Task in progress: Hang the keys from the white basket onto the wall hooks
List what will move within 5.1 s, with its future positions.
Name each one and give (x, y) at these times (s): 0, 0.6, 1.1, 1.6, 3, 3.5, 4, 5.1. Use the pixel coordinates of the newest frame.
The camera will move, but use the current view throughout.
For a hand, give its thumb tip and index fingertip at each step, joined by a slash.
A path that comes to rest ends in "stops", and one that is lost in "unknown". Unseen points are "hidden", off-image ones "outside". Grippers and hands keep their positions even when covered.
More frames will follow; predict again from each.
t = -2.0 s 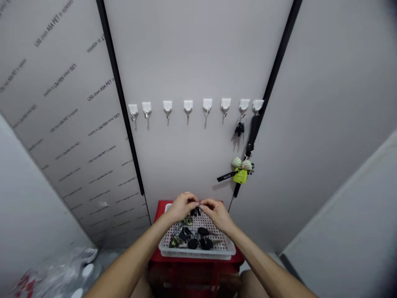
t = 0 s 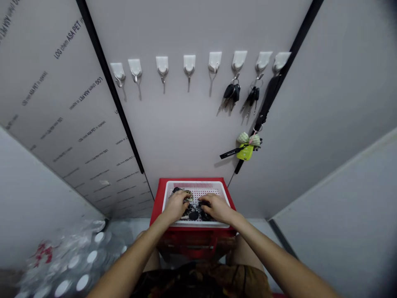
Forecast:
black keys with red-marked fob: (195, 214) (195, 214) (195, 209) (203, 198) (212, 85) (212, 99) stops
black and silver keys on ring: (186, 209) (186, 209) (186, 209) (186, 209) (186, 209) (186, 209) (184, 203) (208, 202)
left hand: (187, 203)/(192, 198) (190, 208)/(192, 204) (188, 207)/(189, 201) (193, 205)/(195, 198) (215, 80)/(218, 88) (196, 148)/(198, 144) (179, 198)/(183, 195) unknown
right hand: (203, 207)/(197, 201) (200, 205)/(199, 209) (200, 206)/(198, 205) (206, 191)/(202, 192) (221, 65)/(214, 64) (215, 130)/(209, 127) (192, 201)/(185, 195) (199, 198)/(201, 199)

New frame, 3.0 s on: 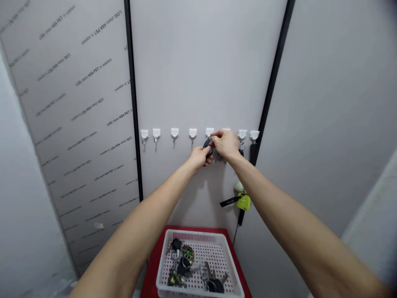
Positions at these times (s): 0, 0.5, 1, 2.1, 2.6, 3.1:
black and silver keys on ring: (184, 267) (184, 267) (183, 258) (204, 257) (205, 232) (206, 202)
left hand: (210, 148)/(213, 153) (197, 195)/(199, 191) (178, 252)/(183, 249) unknown
right hand: (214, 139)/(210, 137) (212, 182)/(207, 178) (192, 258)/(185, 250) (200, 253)/(202, 256) unknown

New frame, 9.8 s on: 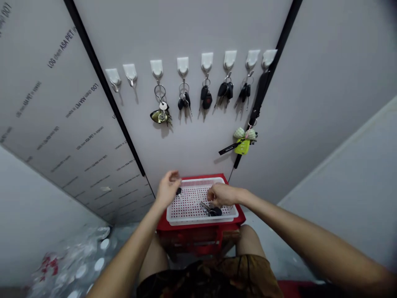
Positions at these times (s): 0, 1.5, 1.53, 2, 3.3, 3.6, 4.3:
black keys with metal clip: (213, 209) (193, 196) (193, 196) (163, 158) (142, 119) stops
left hand: (180, 180)/(179, 173) (186, 187)/(189, 190) (186, 186)/(188, 189) (158, 141)/(161, 143) (154, 162)/(156, 158) (172, 187)/(178, 184) (174, 191)/(180, 187)
right hand: (215, 205)/(211, 204) (195, 187)/(191, 184) (193, 186)/(190, 184) (161, 145)/(162, 148) (171, 167)/(166, 165) (183, 189)/(180, 192) (180, 194)/(176, 196)

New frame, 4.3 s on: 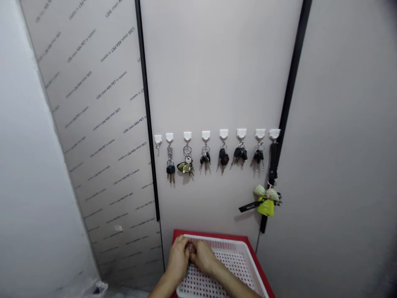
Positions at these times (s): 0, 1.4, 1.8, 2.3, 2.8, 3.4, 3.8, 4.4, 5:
black and silver keys on ring: (205, 159) (205, 159) (205, 159) (205, 159) (205, 159) (205, 159) (205, 159) (207, 155) (201, 138)
black keys with metal clip: (171, 168) (171, 168) (171, 168) (171, 168) (171, 168) (171, 168) (171, 168) (166, 157) (156, 142)
single black-headed key: (190, 249) (146, 151) (153, 156) (156, 157) (156, 157) (156, 157) (155, 156) (150, 149) (144, 142)
left hand: (187, 249)/(195, 246) (155, 147)/(157, 151) (159, 152)/(160, 156) (170, 208)/(171, 205) (221, 174)/(196, 140) (216, 177)/(196, 145) (168, 167)/(160, 156) (163, 157)/(164, 153) (161, 140)/(162, 142)
right hand: (194, 255)/(189, 256) (166, 180)/(162, 180) (178, 195)/(175, 197) (211, 224)/(212, 225) (231, 171)/(249, 135) (218, 174)/(232, 140) (210, 164)/(212, 155) (206, 156)/(209, 159) (202, 134)/(203, 139)

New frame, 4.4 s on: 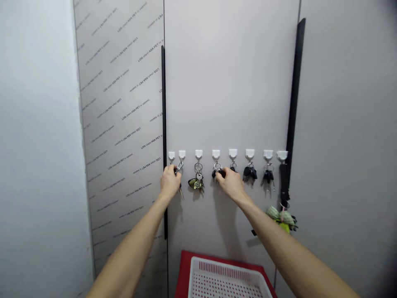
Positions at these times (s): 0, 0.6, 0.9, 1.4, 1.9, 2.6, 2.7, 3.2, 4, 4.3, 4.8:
black keys with red-marked fob: (233, 170) (233, 170) (233, 170) (233, 170) (233, 170) (233, 170) (233, 170) (233, 170) (233, 170) (238, 175) (238, 163)
black and silver keys on ring: (218, 172) (213, 156) (206, 183) (223, 263) (224, 269) (223, 295) (223, 295) (223, 295) hidden hidden hidden
keys with green-gold ornament: (197, 182) (197, 182) (197, 182) (197, 182) (197, 182) (197, 182) (197, 182) (197, 179) (236, 295) outside outside
black keys with metal clip: (178, 172) (172, 159) (179, 159) (178, 160) (177, 169) (201, 256) (208, 271) (210, 280) hidden hidden hidden
single black-headed key: (168, 166) (163, 159) (168, 158) hidden hidden hidden hidden hidden (213, 278) stops
left hand: (176, 173)/(177, 169) (177, 157)/(177, 159) (180, 155)/(180, 156) (177, 156)/(181, 154) (177, 162)/(181, 163) (200, 247)/(209, 241) (207, 275)/(217, 267) (207, 272)/(210, 263) (226, 204)/(225, 200) (240, 179)/(234, 177) (237, 159)/(238, 162)
right hand: (217, 174)/(220, 176) (214, 153)/(214, 157) (209, 181)/(209, 186) (227, 264)/(224, 271) (228, 273)/(226, 278) (221, 256)/(219, 263) (210, 216)/(206, 215) (202, 162)/(200, 166) (235, 273)/(233, 282) (247, 261)/(241, 264) (257, 169)/(256, 165)

